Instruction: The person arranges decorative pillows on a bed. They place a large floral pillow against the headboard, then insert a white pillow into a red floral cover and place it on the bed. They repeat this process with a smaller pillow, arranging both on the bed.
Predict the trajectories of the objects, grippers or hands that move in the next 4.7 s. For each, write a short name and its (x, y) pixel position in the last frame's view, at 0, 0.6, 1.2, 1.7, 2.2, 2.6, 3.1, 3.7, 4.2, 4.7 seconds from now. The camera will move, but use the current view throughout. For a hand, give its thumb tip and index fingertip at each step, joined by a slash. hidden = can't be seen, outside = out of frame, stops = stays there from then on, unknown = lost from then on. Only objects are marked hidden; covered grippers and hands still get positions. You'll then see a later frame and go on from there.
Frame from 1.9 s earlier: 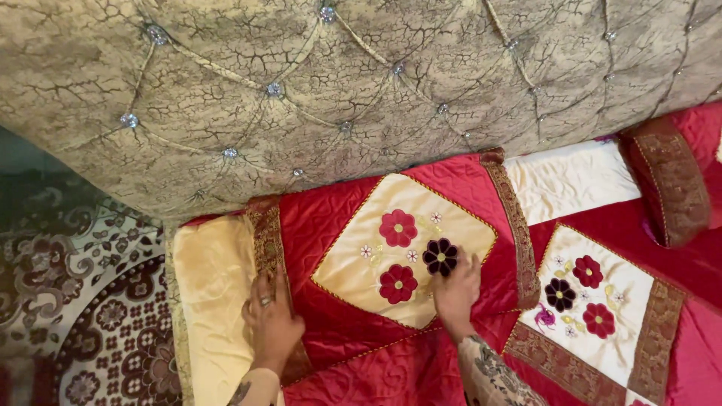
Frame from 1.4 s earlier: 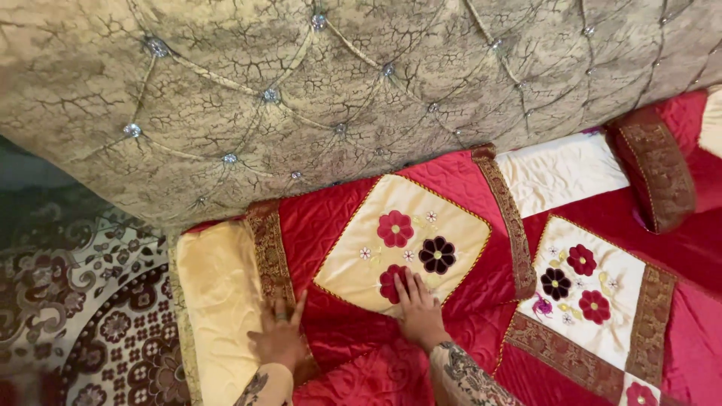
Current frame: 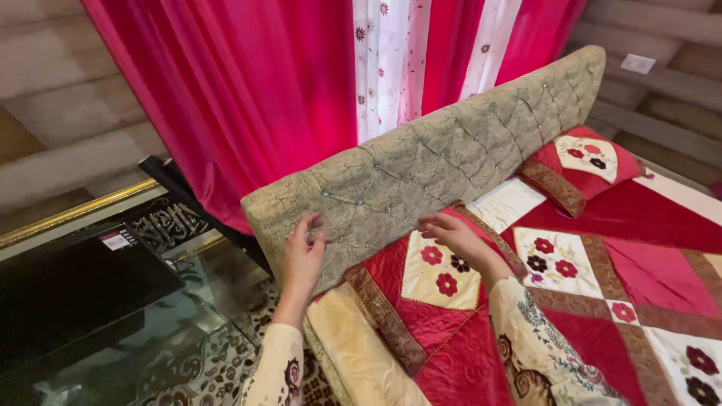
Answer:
left hand: (322, 239)/(319, 218) (377, 317)/(379, 293) outside outside unknown
right hand: (427, 231)/(419, 221) (554, 322)/(541, 300) outside unknown

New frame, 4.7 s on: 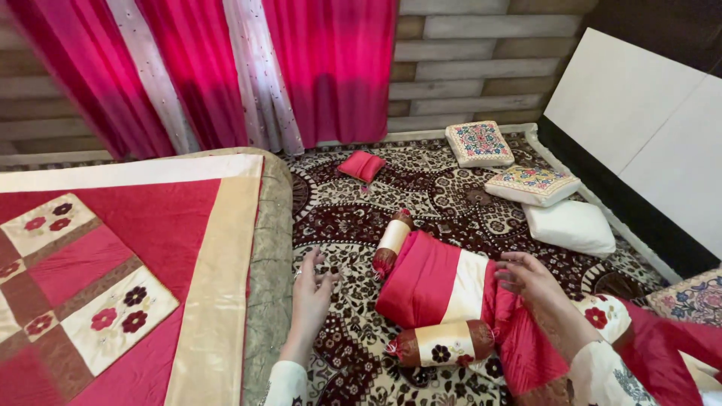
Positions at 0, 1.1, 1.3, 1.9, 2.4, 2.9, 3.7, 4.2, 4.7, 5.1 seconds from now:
left hand: (328, 277)/(317, 249) (418, 165)/(409, 153) (422, 174)/(411, 161) (431, 207)/(413, 200) (435, 215)/(419, 207) (447, 225)/(430, 214) (529, 329)/(505, 317) outside outside outside
right hand: (508, 265)/(502, 255) (528, 182)/(523, 179) (529, 186)/(524, 183) (503, 191)/(496, 189) (507, 215)/(499, 213) (533, 222)/(524, 220) (585, 261)/(572, 259) (615, 332)/(590, 322) outside outside

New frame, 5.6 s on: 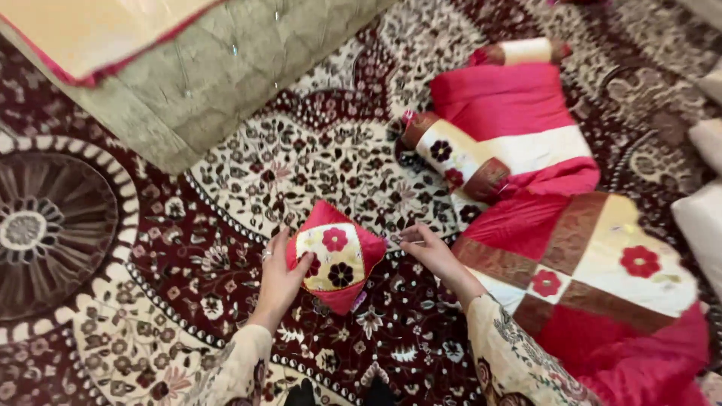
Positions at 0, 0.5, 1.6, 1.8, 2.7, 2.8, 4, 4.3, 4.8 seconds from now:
small red floral cushion with tassels: (332, 257) (333, 260) (376, 125) (383, 70) outside outside outside outside outside
left hand: (315, 258)/(291, 231) (305, 251)/(282, 239) (316, 5)/(261, 24) outside outside outside outside outside outside
right hand: (400, 246)/(401, 233) (359, 257)/(385, 256) (488, 52)/(478, 49) outside outside outside outside outside outside

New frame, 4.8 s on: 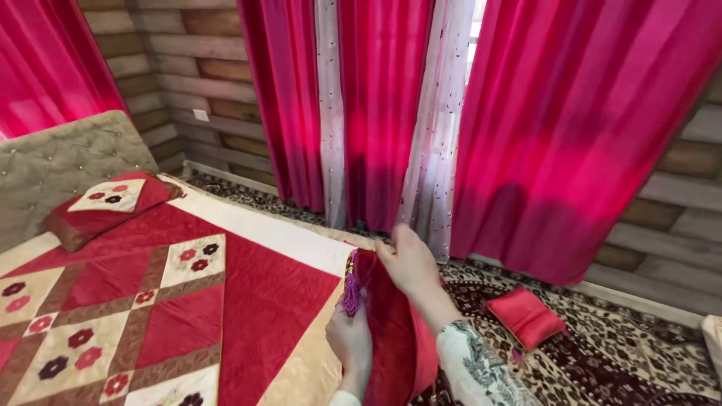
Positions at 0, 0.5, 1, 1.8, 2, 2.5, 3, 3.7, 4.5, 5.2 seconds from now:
small red floral cushion with tassels: (391, 321) (420, 226) (429, 172) (431, 148) (419, 141) (390, 124) (365, 107) (313, 115) (233, 121) (160, 116)
left hand: (361, 291)/(354, 290) (406, 233)/(402, 220) (409, 177)/(408, 187) (427, 145)/(422, 155) (412, 141)/(410, 147) (385, 125)/(383, 131) (377, 111)/(371, 118) (296, 114)/(283, 119) (187, 136)/(182, 138) (142, 128)/(137, 126)
right hand: (375, 240)/(392, 251) (425, 178)/(428, 185) (427, 181)/(428, 183) (450, 150)/(453, 159) (437, 153)/(449, 154) (409, 104)/(405, 96) (382, 109)/(372, 98) (319, 98)/(313, 103) (225, 91)/(222, 94) (145, 98)/(144, 100)

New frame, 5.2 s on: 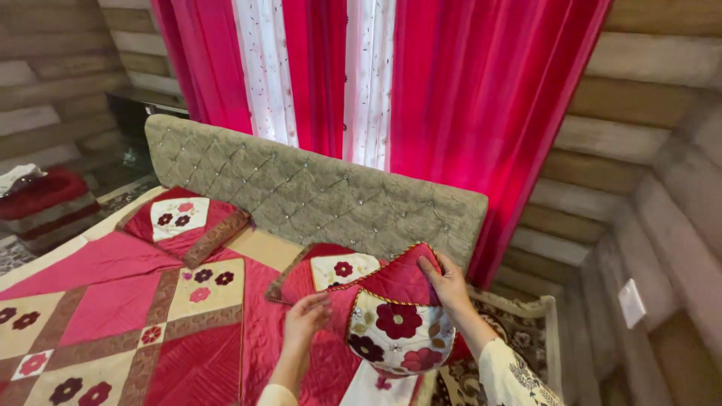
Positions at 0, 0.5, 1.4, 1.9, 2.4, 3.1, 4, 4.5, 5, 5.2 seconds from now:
small red floral cushion with tassels: (389, 314) (370, 235) (379, 229) (381, 225) (383, 216) (395, 227) hidden hidden hidden hidden
left hand: (321, 306)/(325, 293) (320, 271)/(318, 266) (324, 299)/(319, 293) (331, 285)/(328, 281) (320, 240)/(305, 237) (194, 387)/(149, 390) unknown
right hand: (421, 256)/(420, 257) (386, 202)/(388, 199) (389, 199)/(391, 198) (389, 197)/(391, 195) (380, 199)/(374, 195) (281, 282)/(271, 281) outside unknown

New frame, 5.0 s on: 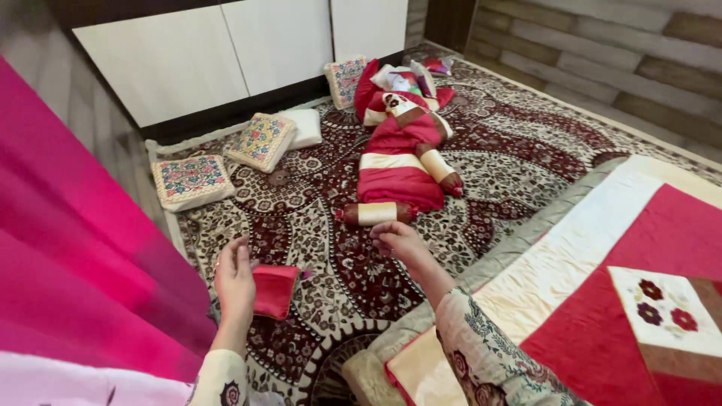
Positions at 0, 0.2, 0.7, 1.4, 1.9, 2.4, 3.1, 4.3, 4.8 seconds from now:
small red floral cushion with tassels: (271, 290) (271, 290) (271, 290) (271, 290) (258, 273) (245, 208) (320, 147) (517, 51) (588, 57)
left hand: (240, 249)/(246, 238) (220, 235)/(220, 225) (214, 235)/(212, 226) (232, 291)/(230, 284) (242, 287)/(237, 277) (227, 199)/(227, 191) (272, 114)/(291, 119) (476, 31)/(488, 36) (549, 19)/(547, 30)
right hand: (380, 236)/(373, 230) (338, 223)/(332, 218) (293, 233)/(291, 231) (298, 319)/(303, 315) (267, 275)/(266, 276) (222, 175)/(223, 179) (315, 109)/(318, 94) (564, 34)/(553, 41) (636, 32)/(633, 38)

